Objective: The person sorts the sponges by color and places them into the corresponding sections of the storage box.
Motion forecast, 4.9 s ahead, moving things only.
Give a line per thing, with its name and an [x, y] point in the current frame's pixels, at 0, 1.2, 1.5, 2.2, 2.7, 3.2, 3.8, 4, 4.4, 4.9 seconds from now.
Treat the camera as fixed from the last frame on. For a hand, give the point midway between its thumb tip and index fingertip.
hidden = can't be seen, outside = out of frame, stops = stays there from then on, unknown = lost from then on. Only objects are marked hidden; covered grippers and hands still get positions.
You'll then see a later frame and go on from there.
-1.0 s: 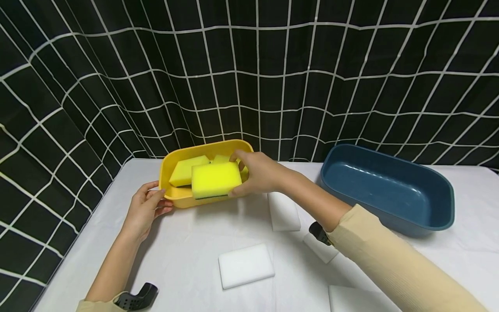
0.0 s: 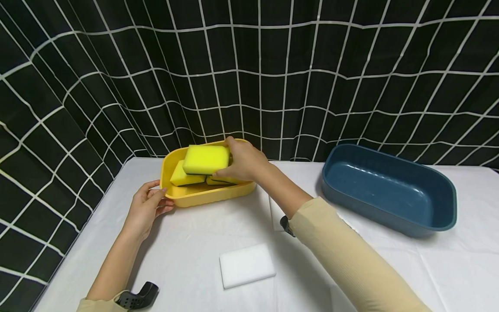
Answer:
left hand: [183, 182] [183, 182] [183, 182] [184, 182] [183, 183] [181, 182] [188, 181] [198, 183] [214, 193] [233, 208]
right hand: [232, 159] [246, 165] [255, 168] [282, 174] [311, 175] [348, 176] [386, 179] [397, 181] [408, 185] [426, 190]

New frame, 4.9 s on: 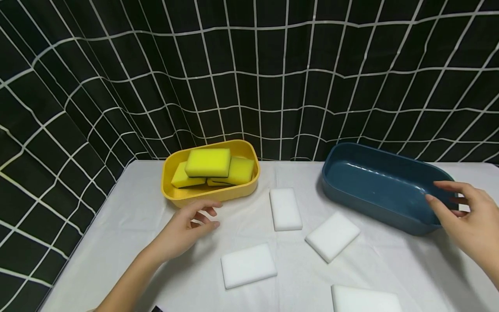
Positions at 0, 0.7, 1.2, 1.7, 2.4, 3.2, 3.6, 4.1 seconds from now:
white rectangular sponge: [249, 266] [249, 266] [249, 266] [251, 264] [253, 265] [281, 254] [294, 247] [310, 231]
left hand: [234, 209] [256, 233] [264, 244] [267, 252] [268, 254] [292, 243] [302, 237] [316, 222]
right hand: [427, 188] [438, 190] [446, 199] stops

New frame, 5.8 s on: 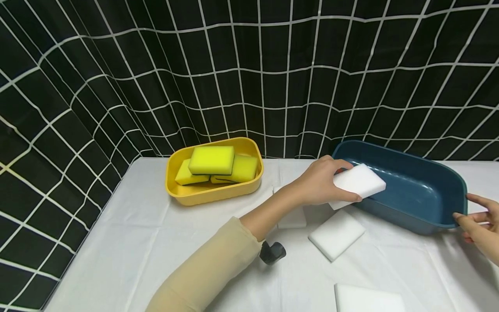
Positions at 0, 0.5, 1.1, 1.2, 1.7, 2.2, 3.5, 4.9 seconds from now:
white rectangular sponge: [356, 185] [363, 176] [370, 165] [372, 164] [373, 168] [368, 181] stops
left hand: [357, 181] [361, 172] [368, 163] [371, 163] [372, 161] [369, 163] [366, 192] [353, 212]

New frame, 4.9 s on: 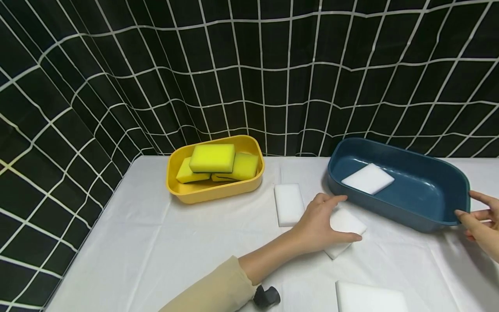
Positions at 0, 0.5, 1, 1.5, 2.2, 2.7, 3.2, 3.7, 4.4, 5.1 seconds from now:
white rectangular sponge: [342, 229] [345, 231] [346, 231] [351, 230] [354, 226] [362, 221] [372, 209] [376, 190] [369, 172] [369, 159]
left hand: [354, 210] [352, 222] [351, 222] [354, 223] [358, 218] [364, 213] [373, 204] [375, 187] [369, 169] [369, 156]

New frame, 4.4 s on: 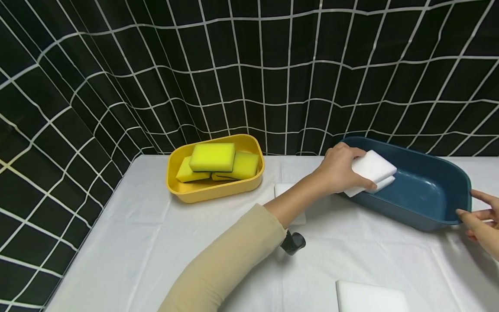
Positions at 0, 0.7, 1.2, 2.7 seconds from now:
white rectangular sponge: [370, 171] [370, 158] [369, 160] [359, 171]
left hand: [370, 169] [370, 155] [371, 155] [352, 171]

